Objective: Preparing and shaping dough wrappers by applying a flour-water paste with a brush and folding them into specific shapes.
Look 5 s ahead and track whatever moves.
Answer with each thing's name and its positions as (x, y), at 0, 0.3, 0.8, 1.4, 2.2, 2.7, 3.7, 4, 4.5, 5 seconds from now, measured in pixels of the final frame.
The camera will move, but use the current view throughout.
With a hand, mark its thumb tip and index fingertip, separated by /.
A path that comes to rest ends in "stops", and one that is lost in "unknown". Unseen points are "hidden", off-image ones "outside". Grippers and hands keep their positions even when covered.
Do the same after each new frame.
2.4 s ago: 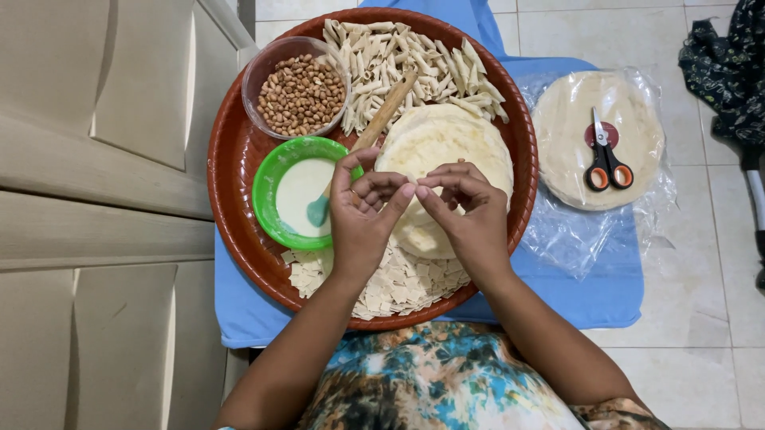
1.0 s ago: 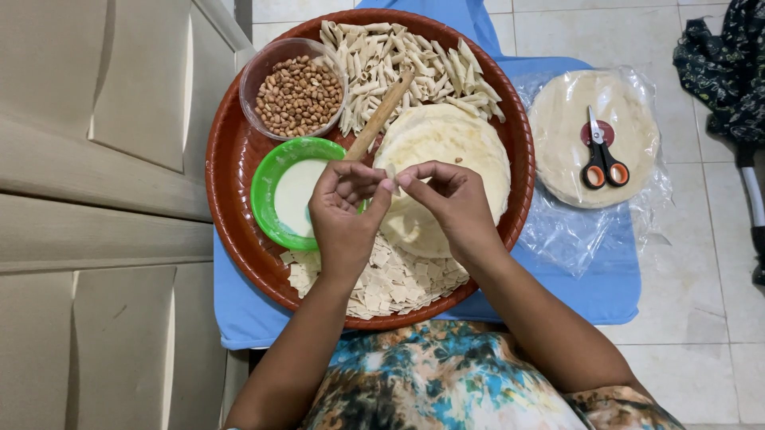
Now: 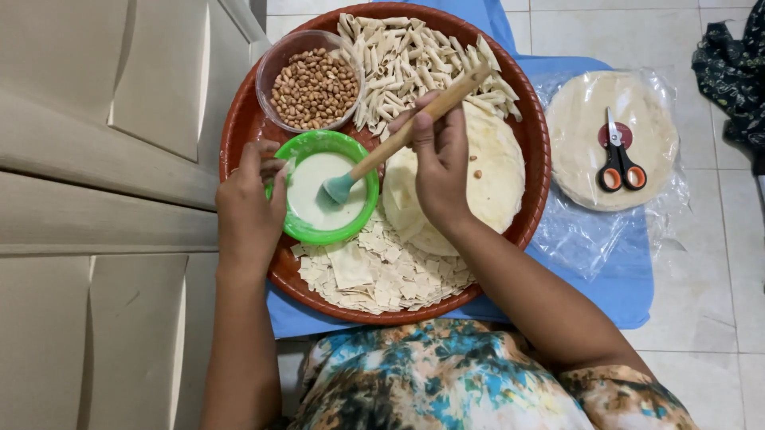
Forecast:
wooden-handled teal silicone brush: (404, 135) (410, 131) (422, 124) (399, 150) stops
small dough wrapper piece: (288, 170) (302, 175) (307, 182) (373, 152) (444, 175) (449, 180) (454, 189) stops
left hand: (280, 176)/(276, 146) (294, 184)/(296, 153) (301, 193)/(301, 157) (368, 162)/(349, 127) (443, 178)/(419, 151) (451, 184)/(432, 153) (452, 191)/(436, 156) (451, 189)/(435, 154) (455, 198)/(435, 157) (449, 189)/(433, 158)
right hand: (419, 112)/(415, 104) (436, 106)/(431, 98) (444, 100)/(443, 95) (446, 136)/(492, 109) (450, 184)/(453, 173) (456, 184)/(457, 176) (460, 195)/(463, 184) (459, 193)/(459, 183) (462, 189)/(460, 185) (462, 189)/(466, 184)

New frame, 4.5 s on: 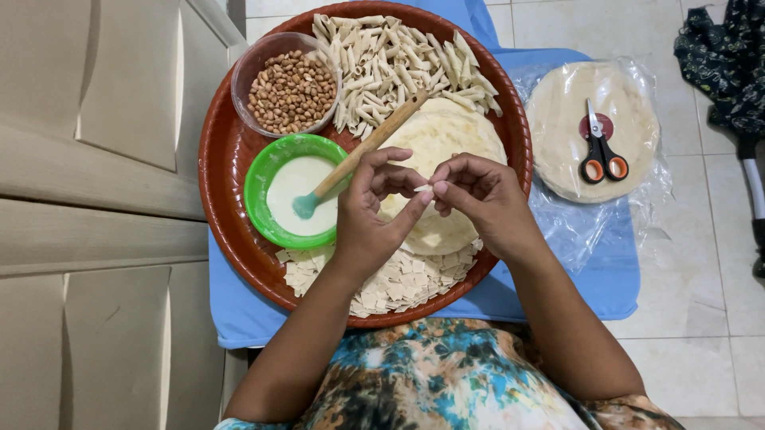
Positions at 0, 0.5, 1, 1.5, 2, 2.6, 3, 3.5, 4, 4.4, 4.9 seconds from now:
wooden-handled teal silicone brush: (362, 152) (362, 152) (362, 152) (362, 152) (362, 152) (362, 152) (362, 152) (362, 152) (362, 152) (359, 165) (417, 143)
small dough wrapper piece: (426, 188) (430, 188) (424, 188) (428, 188) (430, 197) (435, 199) (495, 73) hidden hidden hidden hidden
small dough wrapper piece: hidden hidden hidden hidden hidden hidden (422, 209) (423, 211) (410, 214) (274, 200) (266, 183)
left hand: (431, 195)/(408, 155) (424, 187)/(406, 156) (420, 186)/(405, 155) (435, 196)/(412, 152) (441, 203)/(412, 150) (437, 199)/(412, 151) (409, 182)/(401, 157) (419, 220)/(417, 203) (413, 222)/(406, 207) (290, 210)/(275, 211) (275, 187)/(248, 173)
right hand: (438, 185)/(437, 181) (438, 186)/(442, 180) (431, 197)/(440, 168) (439, 194)/(448, 168) (438, 203)/(443, 168) (444, 206)/(445, 151) (496, 76)/(495, 70) (452, 119)/(452, 95) (393, 148)/(400, 120) (355, 164)/(357, 144) (435, 135)/(434, 119)

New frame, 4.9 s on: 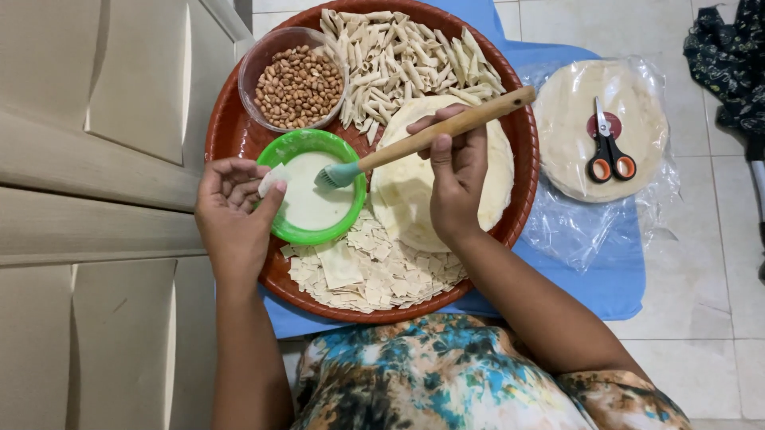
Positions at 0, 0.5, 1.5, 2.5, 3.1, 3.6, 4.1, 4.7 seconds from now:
wooden-handled teal silicone brush: (423, 139) (426, 139) (425, 140) (428, 141) (427, 141) (419, 139) (372, 152) (371, 154)
small dough wrapper piece: (273, 179) (283, 179) (300, 193) (295, 199) (301, 202) (301, 203) (278, 188) (319, 175)
left hand: (282, 183)/(256, 168) (293, 183)/(266, 173) (291, 194)/(303, 181) (285, 207)/(302, 192) (292, 206)/(307, 193) (291, 210)/(308, 196) (268, 196)/(280, 181) (321, 184)/(304, 157)
right hand: (440, 133)/(439, 117) (451, 129)/(448, 113) (450, 128)/(445, 112) (459, 124)/(451, 110) (455, 122)/(448, 110) (441, 122)/(439, 111) (424, 162)/(432, 101) (471, 180)/(466, 172)

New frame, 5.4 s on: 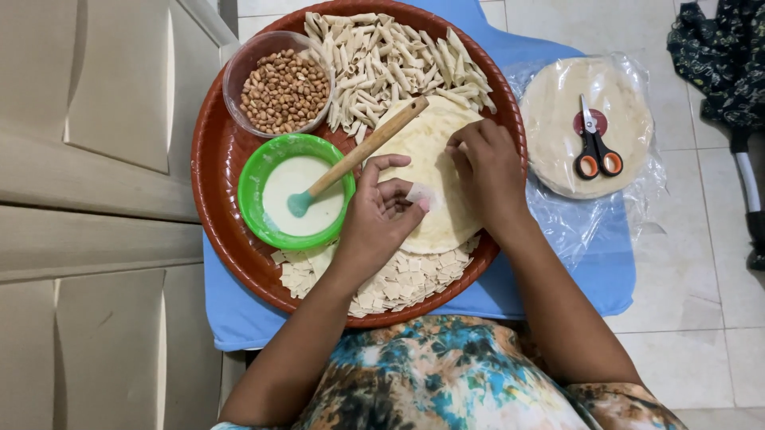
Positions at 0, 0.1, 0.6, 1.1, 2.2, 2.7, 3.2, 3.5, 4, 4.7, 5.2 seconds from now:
small dough wrapper piece: (421, 195) (420, 193) (420, 192) (412, 178) (421, 180) (420, 180) (421, 179) (421, 180) (419, 184) (426, 184) (422, 192)
left hand: (428, 207)/(407, 163) (426, 205)/(405, 164) (420, 198)/(414, 181) (412, 185)/(406, 173) (420, 191)/(406, 177) (417, 191)/(402, 173) (420, 191)/(403, 172) (421, 192)/(404, 173) (414, 187)/(402, 172) (422, 196)/(406, 174) (417, 192)/(398, 170)
right hand: (452, 150)/(453, 149) (454, 144)/(455, 143) (452, 185)/(459, 174) (430, 198)/(438, 192) (433, 185)/(442, 179) (427, 183)/(426, 181) (427, 184)/(425, 180) (429, 183)/(426, 180) (429, 196)/(424, 187) (428, 195)/(431, 191) (431, 197)/(427, 195)

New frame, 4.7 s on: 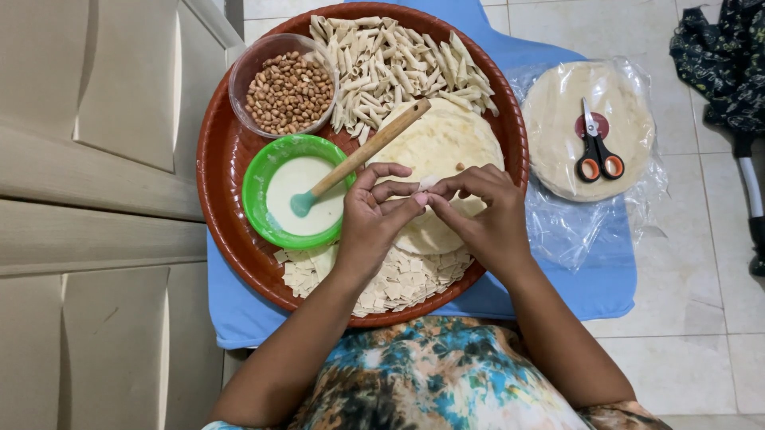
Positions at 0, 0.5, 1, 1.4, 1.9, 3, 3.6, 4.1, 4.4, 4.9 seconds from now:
left hand: (424, 197)/(407, 175) (419, 193)/(399, 171) (419, 193)/(399, 169) (420, 194)/(399, 171) (419, 195)/(402, 172) (412, 192)/(397, 170) (411, 188)/(399, 167) (420, 197)/(400, 167) (414, 197)/(398, 168) (411, 195)/(400, 168)

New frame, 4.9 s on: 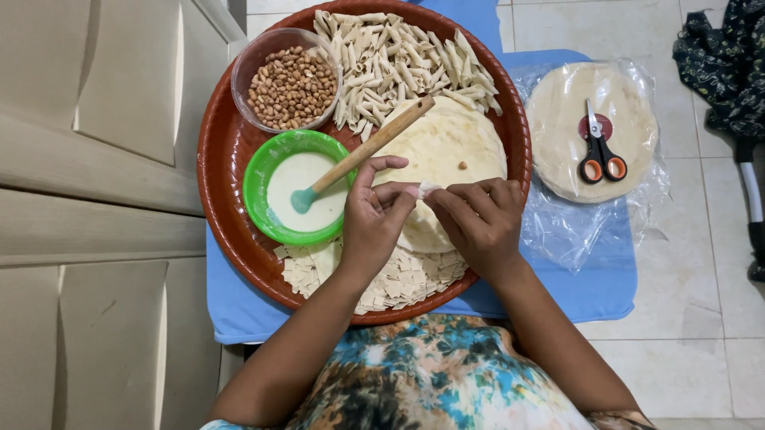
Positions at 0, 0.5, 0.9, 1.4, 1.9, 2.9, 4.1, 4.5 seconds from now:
left hand: (413, 194)/(402, 167) (422, 200)/(407, 167) (418, 195)/(404, 166) (415, 200)/(404, 165) (421, 205)/(413, 164) (428, 200)/(412, 174) (422, 201)/(391, 147) (420, 195)/(391, 145)

